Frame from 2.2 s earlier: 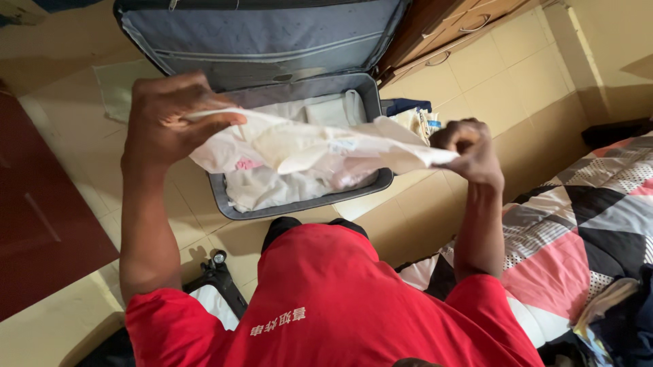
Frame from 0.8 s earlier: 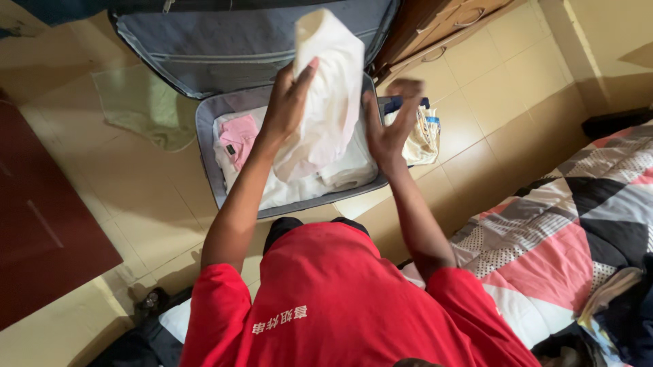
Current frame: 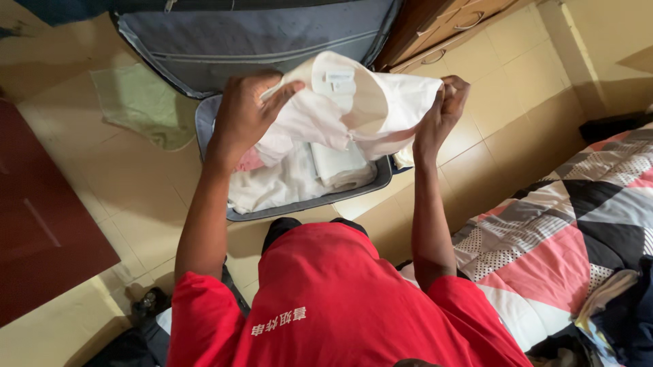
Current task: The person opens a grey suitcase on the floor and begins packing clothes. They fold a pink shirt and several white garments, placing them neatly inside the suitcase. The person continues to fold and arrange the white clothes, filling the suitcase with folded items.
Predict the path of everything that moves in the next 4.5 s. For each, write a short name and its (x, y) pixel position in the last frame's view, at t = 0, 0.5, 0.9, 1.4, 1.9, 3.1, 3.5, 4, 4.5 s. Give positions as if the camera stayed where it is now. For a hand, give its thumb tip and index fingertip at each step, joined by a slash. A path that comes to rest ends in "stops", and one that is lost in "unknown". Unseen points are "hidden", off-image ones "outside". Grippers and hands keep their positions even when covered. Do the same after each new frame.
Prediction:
white shirt: (342, 110) (328, 114) (328, 134) (323, 134) (344, 126) (360, 99) (356, 90) (320, 98) (309, 116)
left hand: (300, 88)/(274, 97) (285, 75)/(273, 69) (284, 104)/(275, 84) (286, 104)/(269, 88) (250, 101)/(262, 86) (355, 111)/(320, 51) (346, 58)/(349, 37) (287, 60)/(286, 42) (241, 115)/(226, 69)
right hand: (444, 86)/(439, 85) (417, 121)/(422, 121) (429, 142)/(445, 146) (403, 158)/(404, 136) (458, 108)/(456, 103) (390, 56)/(394, 56) (383, 118)/(385, 100) (346, 145)/(345, 126) (384, 148)/(376, 137)

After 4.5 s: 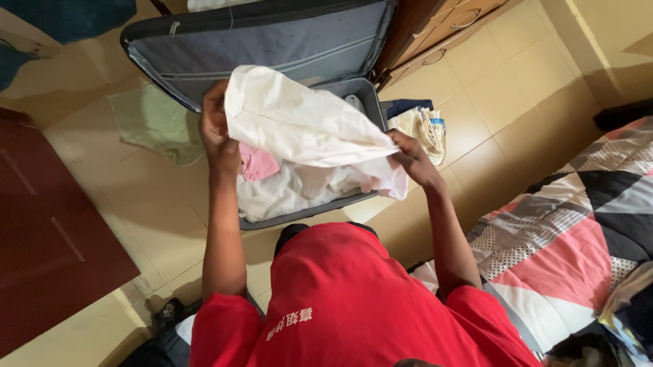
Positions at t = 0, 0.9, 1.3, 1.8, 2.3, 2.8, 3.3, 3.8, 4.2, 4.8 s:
white shirt: (311, 127) (347, 122) (326, 123) (296, 149) (302, 145) (301, 149) stops
left hand: (242, 130)/(228, 87) (289, 91)/(298, 68) (258, 125)/(263, 112) (233, 182)/(242, 174) (290, 171)/(285, 152) (287, 173)/(279, 157) (290, 175)/(286, 166) (315, 185)/(315, 176) (302, 169)/(302, 168) (290, 188)/(282, 174)
right hand: (388, 155)/(380, 145) (412, 118)/(411, 115) (369, 166)/(368, 151) (294, 201)/(293, 194) (341, 132)/(339, 117) (351, 140)/(350, 136) (351, 130)/(352, 130) (369, 167)/(367, 154) (375, 188)/(378, 181) (346, 123)/(339, 123)

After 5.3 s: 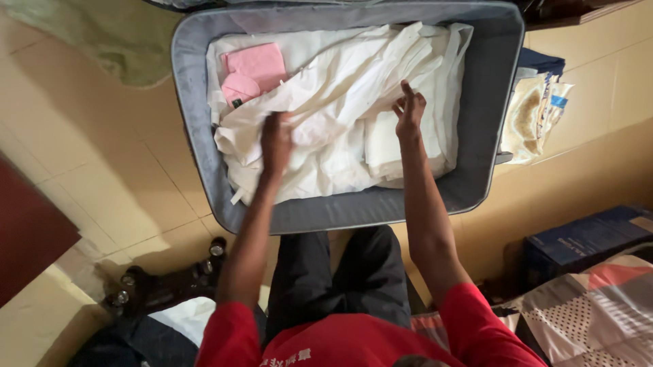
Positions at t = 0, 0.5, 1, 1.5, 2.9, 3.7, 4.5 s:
white shirt: (321, 97) (321, 96) (284, 122) (280, 109) (276, 182) (264, 174) (280, 175)
folded pink shirt: (252, 73) (252, 73) (252, 73) (252, 73) (252, 73) (252, 73) (263, 95)
left hand: (288, 129)/(288, 117) (363, 82)/(357, 61) (257, 118)/(279, 105) (268, 137)/(245, 121) (248, 173)/(262, 164) (291, 164)/(279, 145) (264, 98)/(238, 91)
right hand: (403, 69)/(410, 83) (389, 82)/(391, 75) (330, 137)/(323, 119) (283, 155)/(277, 137) (306, 173)/(314, 166) (291, 156)/(278, 142) (281, 101)/(278, 92)

